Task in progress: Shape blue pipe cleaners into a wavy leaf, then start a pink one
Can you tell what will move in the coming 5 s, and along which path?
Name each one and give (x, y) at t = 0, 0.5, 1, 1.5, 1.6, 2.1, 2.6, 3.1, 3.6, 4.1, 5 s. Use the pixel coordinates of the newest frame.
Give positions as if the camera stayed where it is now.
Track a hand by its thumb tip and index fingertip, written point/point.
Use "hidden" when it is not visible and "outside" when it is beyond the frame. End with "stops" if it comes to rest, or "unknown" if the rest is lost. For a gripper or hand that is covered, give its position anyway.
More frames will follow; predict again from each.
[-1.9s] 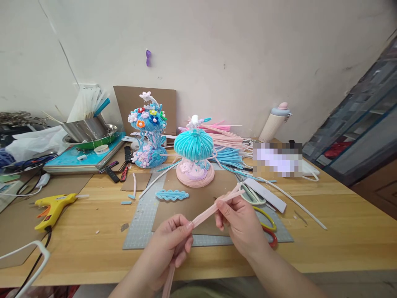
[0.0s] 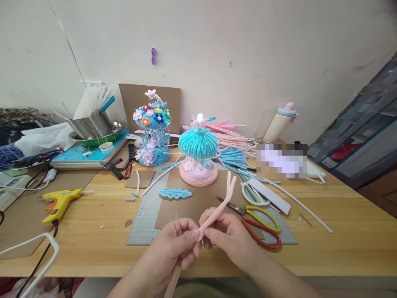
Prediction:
bunch of pink pipe cleaners: (200, 232) (199, 230) (200, 233) (202, 223) (203, 223) (204, 223) (204, 229) (204, 230) (206, 229) (205, 238) (199, 232)
left hand: (201, 228)/(198, 242) (203, 227)/(197, 237) (203, 233)/(204, 239) (200, 236)/(210, 235) (200, 238)/(210, 234) (201, 236)/(210, 225) (200, 237)/(207, 237) (199, 238)/(205, 239) (201, 239)/(209, 241) (203, 241)/(208, 249) (194, 234)/(194, 246)
right hand: (203, 230)/(203, 231) (203, 229)/(202, 234) (206, 221)/(204, 224) (201, 224)/(201, 228) (201, 225)/(200, 229) (205, 224)/(201, 229) (205, 223)/(205, 233) (206, 228)/(205, 238) (208, 230)/(206, 232) (223, 208)/(215, 214) (262, 192)/(254, 201)

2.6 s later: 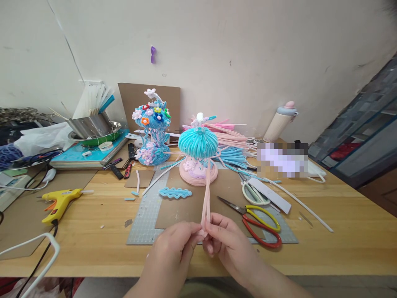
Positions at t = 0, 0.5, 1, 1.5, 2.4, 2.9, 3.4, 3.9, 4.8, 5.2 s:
bunch of pink pipe cleaners: (204, 228) (205, 230) (206, 229) (205, 237) (199, 231) (198, 233) (201, 239) (206, 239) (202, 235) (207, 236)
left hand: (200, 236)/(207, 236) (199, 237)/(206, 238) (201, 238)/(209, 240) (203, 241)/(208, 249) (194, 234)/(194, 245) (189, 237)/(193, 239) (190, 245)/(195, 252) (197, 247)/(202, 254) (192, 244)/(199, 243) (206, 237)/(203, 255)
right hand: (205, 223)/(205, 233) (206, 228)/(205, 237) (208, 230)/(207, 232) (223, 208)/(215, 213) (263, 191)/(254, 200) (270, 204)/(263, 214) (262, 201)/(261, 213) (228, 244)/(203, 213) (259, 199)/(255, 209) (233, 236)/(215, 219)

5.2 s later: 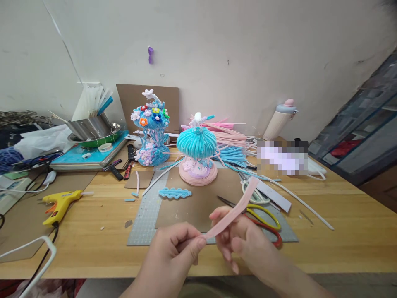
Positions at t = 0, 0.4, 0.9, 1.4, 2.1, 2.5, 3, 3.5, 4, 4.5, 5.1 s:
bunch of pink pipe cleaners: (207, 236) (205, 235) (206, 239) (207, 252) (244, 214) (144, 239) (238, 216) (207, 258) (207, 269) (200, 238) (205, 238)
left hand: (205, 237)/(202, 255) (202, 236)/(201, 252) (205, 242)/(201, 260) (205, 257)/(203, 276) (213, 272)/(199, 283) (200, 267)/(203, 275) (212, 276)/(198, 284) (205, 259)/(200, 274) (204, 271)/(201, 289) (201, 239)/(201, 247) (197, 245)/(199, 254)
right hand: (232, 236)/(214, 219) (213, 224)/(214, 232) (222, 250)/(219, 237) (218, 264)/(223, 274) (221, 275)/(223, 284) (208, 263)/(214, 273) (223, 284)/(222, 289) (214, 264)/(223, 274) (214, 270)/(221, 281) (215, 231)/(212, 237) (217, 210)/(214, 213)

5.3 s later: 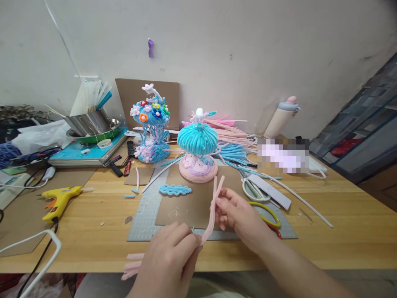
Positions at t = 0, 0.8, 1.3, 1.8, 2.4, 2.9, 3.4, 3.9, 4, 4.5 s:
bunch of pink pipe cleaners: (205, 237) (201, 230) (197, 223) (189, 219) (199, 225) (201, 227) (192, 253) (194, 251) (194, 253) (188, 256)
left hand: (195, 243)/(197, 253) (204, 233)/(200, 239) (204, 226)/(200, 228) (192, 224)/(187, 224) (199, 229)/(193, 238) (194, 224)/(201, 225) (183, 219)/(190, 216) (186, 238)/(188, 251) (186, 238)/(190, 248) (195, 230)/(198, 233)
right hand: (216, 199)/(215, 198) (214, 225)/(207, 230) (222, 224)/(216, 234) (232, 212)/(232, 193) (198, 230)/(203, 232) (200, 233)/(199, 237) (194, 230)/(197, 240) (204, 217)/(203, 228) (202, 221)/(203, 232) (196, 224)/(200, 232)

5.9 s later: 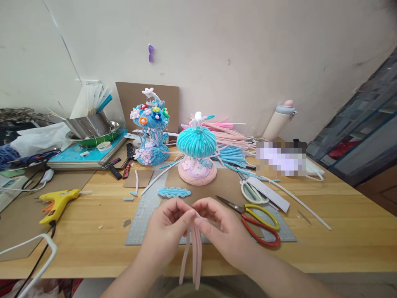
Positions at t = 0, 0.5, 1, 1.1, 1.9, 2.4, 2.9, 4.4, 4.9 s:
bunch of pink pipe cleaners: (195, 247) (199, 217) (193, 212) (193, 213) (187, 200) (183, 196) (191, 213) stops
left hand: (197, 210)/(192, 216) (191, 183)/(189, 185) (185, 182)/(182, 187) (184, 181)/(181, 186) (176, 176)/(173, 181) (174, 173)/(174, 176) (191, 188)/(190, 191) (190, 188)/(188, 192) (189, 187)/(187, 192)
right hand: (196, 221)/(193, 219) (189, 194)/(185, 198) (187, 203)/(183, 205) (187, 202)/(184, 205) (186, 200)/(188, 211) (186, 201)/(189, 214) (189, 191)/(190, 200) (192, 195)/(187, 196) (191, 197)/(187, 196)

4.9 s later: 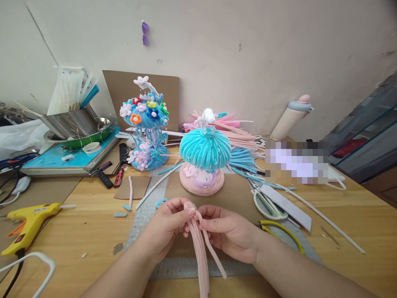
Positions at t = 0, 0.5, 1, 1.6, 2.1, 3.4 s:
left hand: (197, 208)/(194, 214) (198, 209)/(196, 215) (194, 204)/(193, 210) (195, 204)/(197, 207) (196, 203)/(194, 212) (199, 207)/(197, 206)
right hand: (200, 223)/(195, 221) (200, 224)/(197, 223) (199, 218)/(195, 225) (200, 214)/(195, 217) stops

